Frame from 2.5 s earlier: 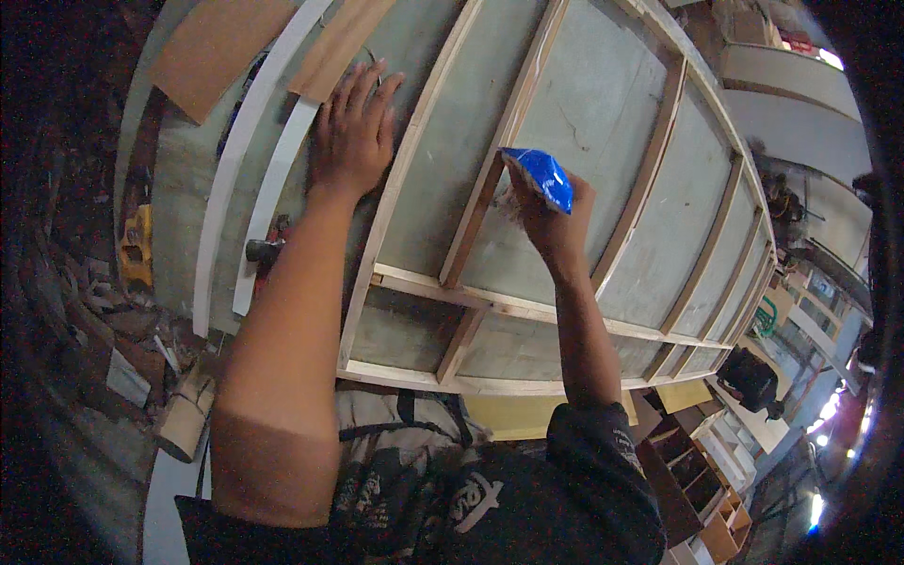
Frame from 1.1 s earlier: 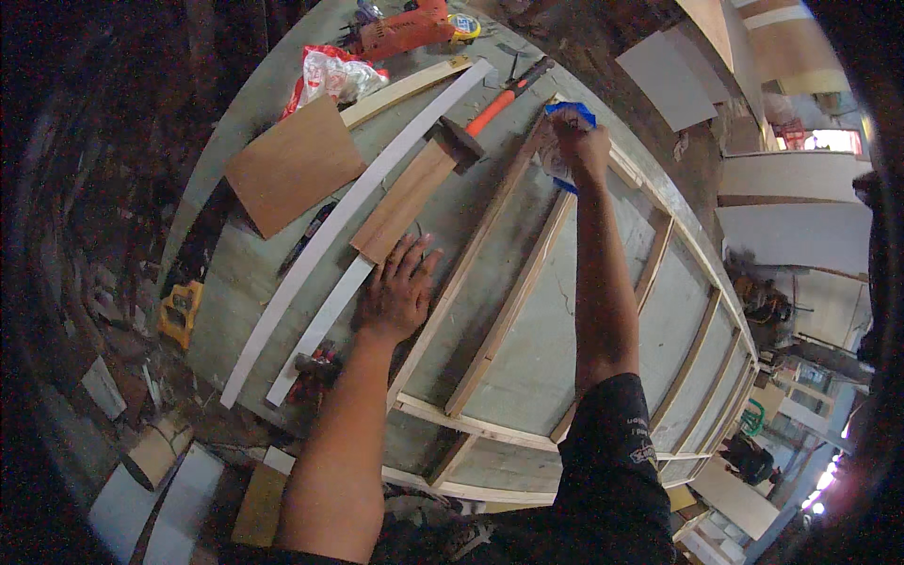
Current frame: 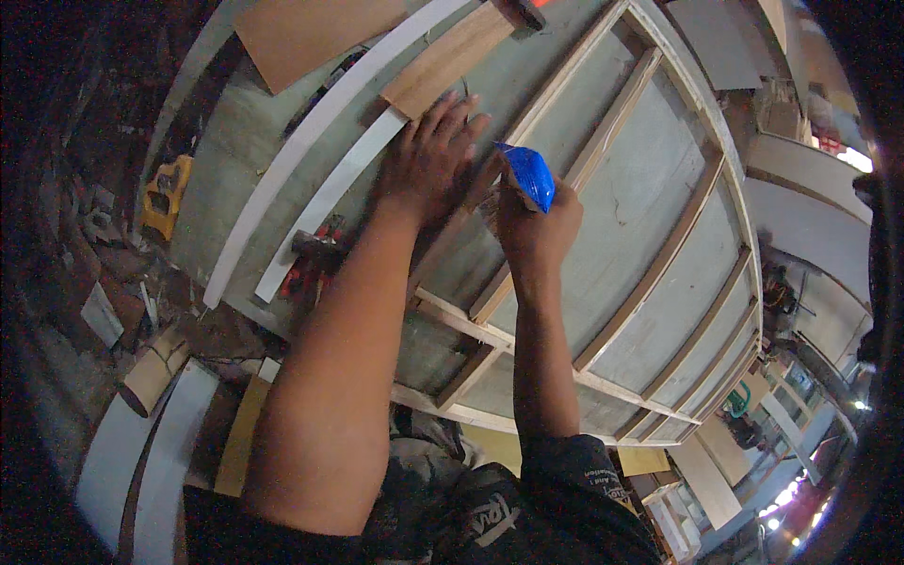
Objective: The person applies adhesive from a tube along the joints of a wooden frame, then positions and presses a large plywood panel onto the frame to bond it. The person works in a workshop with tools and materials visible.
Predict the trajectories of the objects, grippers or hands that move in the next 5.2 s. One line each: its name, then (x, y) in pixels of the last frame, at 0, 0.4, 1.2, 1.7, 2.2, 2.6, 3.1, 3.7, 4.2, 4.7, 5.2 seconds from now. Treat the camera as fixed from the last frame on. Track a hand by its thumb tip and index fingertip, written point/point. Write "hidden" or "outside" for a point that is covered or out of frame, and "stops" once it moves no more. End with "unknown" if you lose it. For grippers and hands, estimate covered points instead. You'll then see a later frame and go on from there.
blue and white adhesive pouch: (523, 179) (510, 217) (423, 315) (454, 361) (418, 342) (481, 361) (529, 375) (563, 376) (589, 380) (599, 383) (619, 394)
left hand: (468, 150)/(484, 114) (468, 144)/(485, 114) (466, 139)/(489, 109) (459, 126)/(477, 100) (451, 122)/(469, 97) (452, 117)/(466, 92) (441, 108)/(457, 84) (373, 350)/(363, 329) (423, 370)/(405, 344) (403, 376)/(390, 342) (413, 384)/(392, 349)
right hand: (506, 179)/(517, 187) (485, 224)/(499, 217) (425, 317)/(434, 304) (452, 363)/(465, 337) (443, 342)/(447, 329) (492, 359)/(498, 348) (533, 374)/(539, 361) (561, 382)/(566, 368) (583, 386)/(590, 379) (593, 391)/(600, 382) (613, 401)/(620, 394)

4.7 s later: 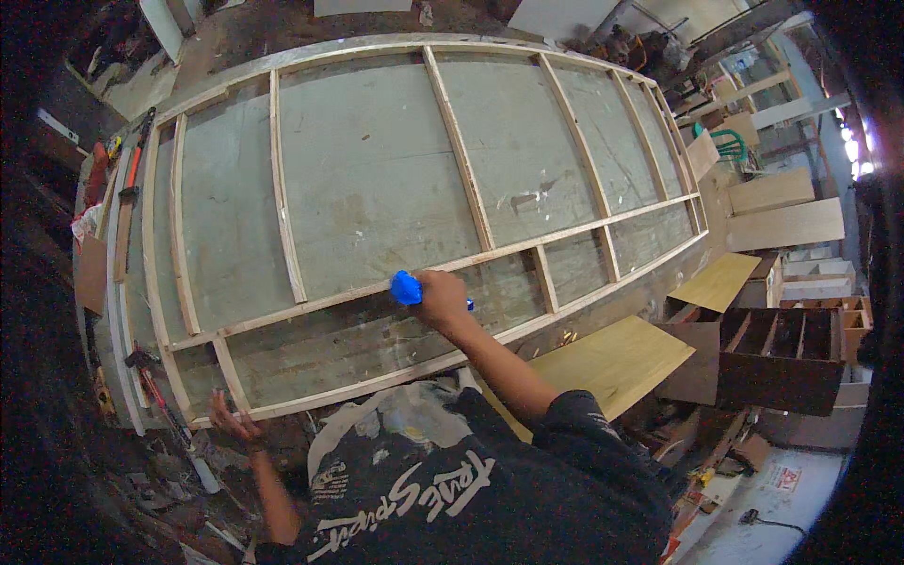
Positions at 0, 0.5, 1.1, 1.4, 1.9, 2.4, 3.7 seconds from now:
blue and white adhesive pouch: (408, 288) (463, 274) (524, 252) (549, 241) (576, 297) (563, 308) (547, 251)
left hand: (241, 411)/(219, 393) (246, 412)/(217, 395) (239, 412)/(215, 394) (236, 410)/(213, 394) (308, 368)/(293, 351) (306, 364)/(295, 351) (359, 319)/(351, 319)
right hand: (409, 301)/(411, 286) (466, 287)/(464, 272) (522, 264)/(529, 253) (547, 249)/(556, 240) (595, 297)/(569, 277) (558, 313)/(546, 292) (537, 257)/(539, 249)

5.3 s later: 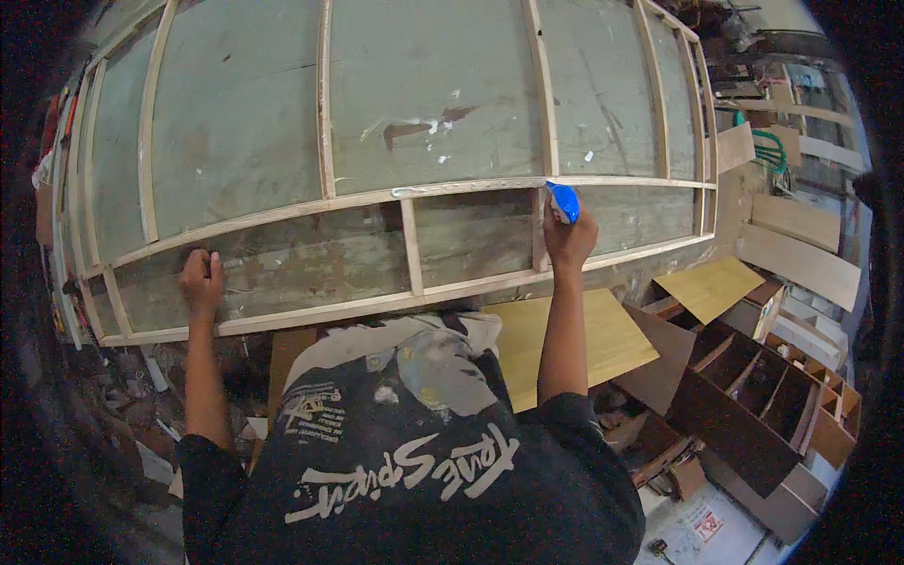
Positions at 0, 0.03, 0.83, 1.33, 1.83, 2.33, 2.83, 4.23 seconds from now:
blue and white adhesive pouch: (562, 202) (566, 202) (605, 203) (629, 202) (657, 201) (674, 196) (702, 200) (632, 211)
left hand: (213, 249)/(209, 254) (216, 250)/(212, 253) (269, 228)/(265, 241) (255, 230)/(245, 236) (248, 232)/(240, 240) (250, 232)/(243, 241) (251, 235)/(239, 241) (640, 230)/(625, 211)
right hand: (548, 203)/(559, 204) (550, 203)/(561, 204) (594, 201)/(603, 203) (621, 198)/(627, 205) (650, 198)/(655, 200) (668, 196)/(672, 200) (690, 197)/(699, 205) (619, 234)/(647, 203)

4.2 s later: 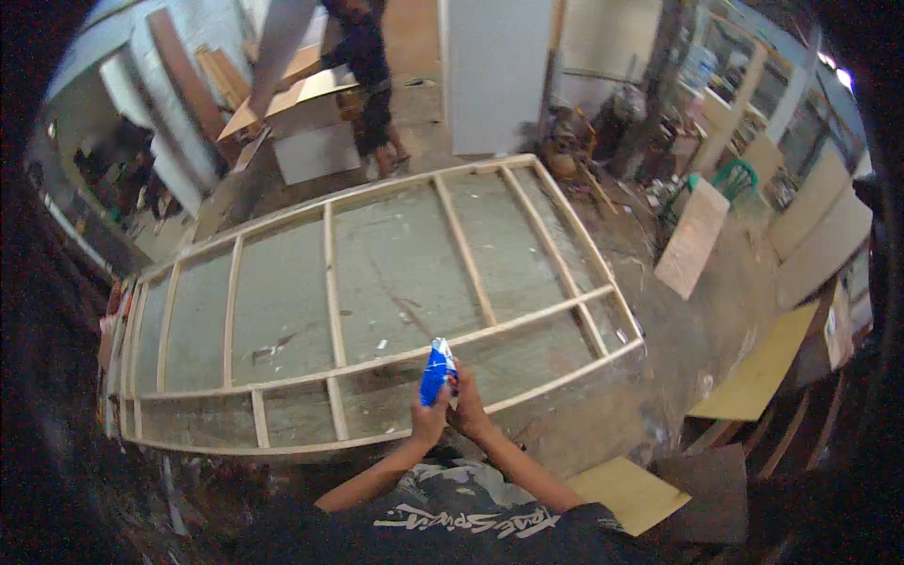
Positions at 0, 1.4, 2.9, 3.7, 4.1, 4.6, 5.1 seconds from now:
blue and white adhesive pouch: (438, 374) (665, 325) (587, 290) (619, 292) (634, 322) (594, 310) (598, 329)
left hand: (449, 389)/(438, 378) (686, 341)/(681, 327) (562, 386)/(536, 382) stops
right hand: (438, 401)/(456, 360) (663, 336)/(664, 323) (588, 296)/(589, 290) (615, 297)/(616, 287) (633, 330)/(630, 319) (594, 320)/(590, 305) (600, 333)/(590, 321)

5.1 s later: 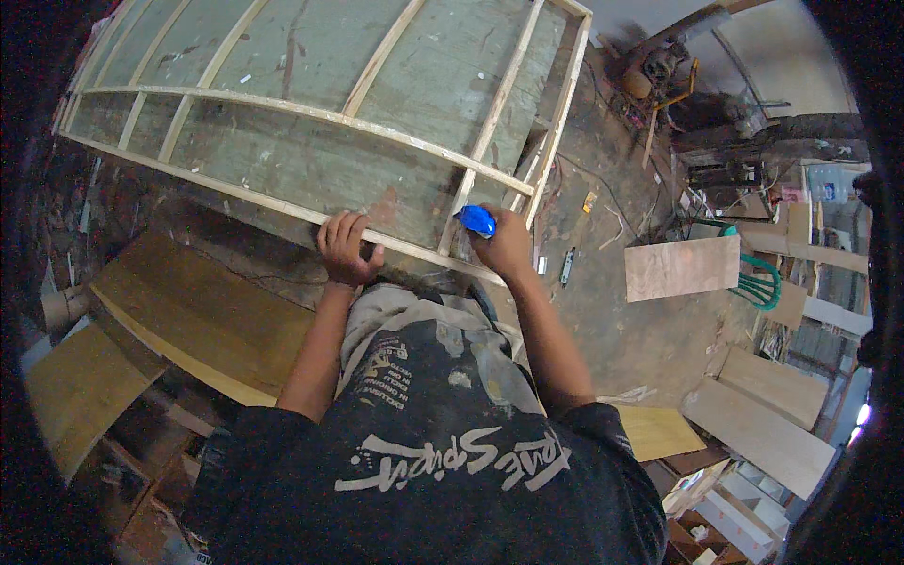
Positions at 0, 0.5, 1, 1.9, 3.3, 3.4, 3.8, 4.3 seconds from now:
blue and white adhesive pouch: (476, 223) (474, 244) (510, 292) (285, 151) outside outside outside outside
left hand: (381, 244)/(365, 217) (381, 242)/(365, 214) (388, 241)/(369, 210) (222, 203)/(209, 182) (174, 140)/(164, 151) (172, 141)/(163, 150) (170, 144)/(165, 151) (176, 135)/(172, 146)
right hand: (472, 229)/(476, 207) (466, 243)/(475, 232) (504, 291)/(511, 287) (269, 160)/(284, 146) outside outside outside outside

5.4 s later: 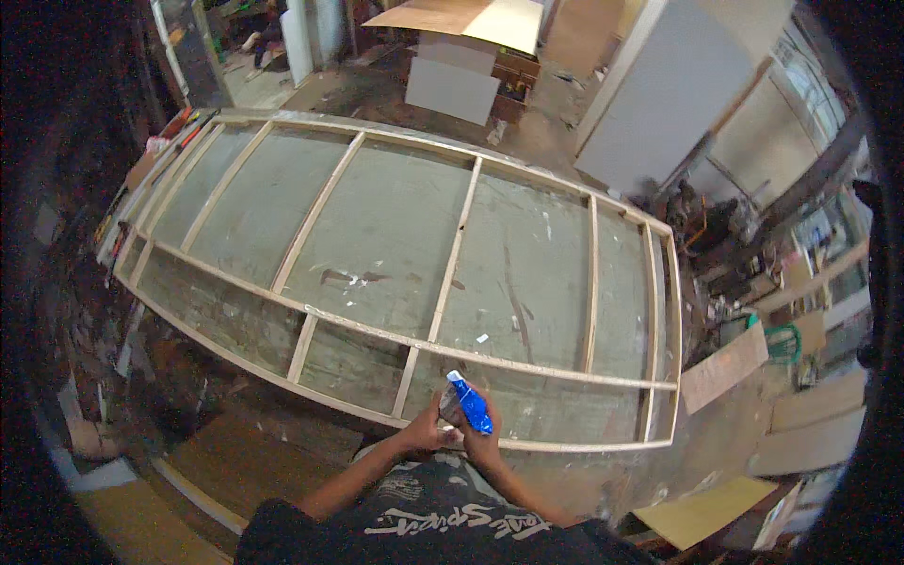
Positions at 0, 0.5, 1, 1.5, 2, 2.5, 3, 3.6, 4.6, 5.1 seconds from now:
blue and white adhesive pouch: (468, 404) (463, 392) (462, 399) (460, 410) (447, 409) (434, 401) (520, 439) (589, 490) (660, 520) (678, 494)
long yellowish plywood panel: (261, 452) (261, 452) (261, 452) (261, 452) (261, 452) (261, 452) (261, 452) (261, 452) (261, 452) outside
left hand: (462, 434)/(454, 393) (455, 398)/(456, 379) (451, 404)/(455, 387) (447, 411)/(450, 390) (430, 410)/(429, 397) (430, 408)/(431, 387) (510, 427)/(505, 416) (527, 458)/(541, 436) (648, 525)/(656, 518) (674, 496)/(678, 493)
right hand: (454, 409)/(464, 386) (456, 406)/(465, 379) (458, 411)/(471, 379) (462, 435)/(472, 402) (448, 438)/(466, 399) (447, 437)/(455, 412) (538, 456)/(548, 440) (579, 493)/(583, 488) (661, 525)/(667, 525) outside

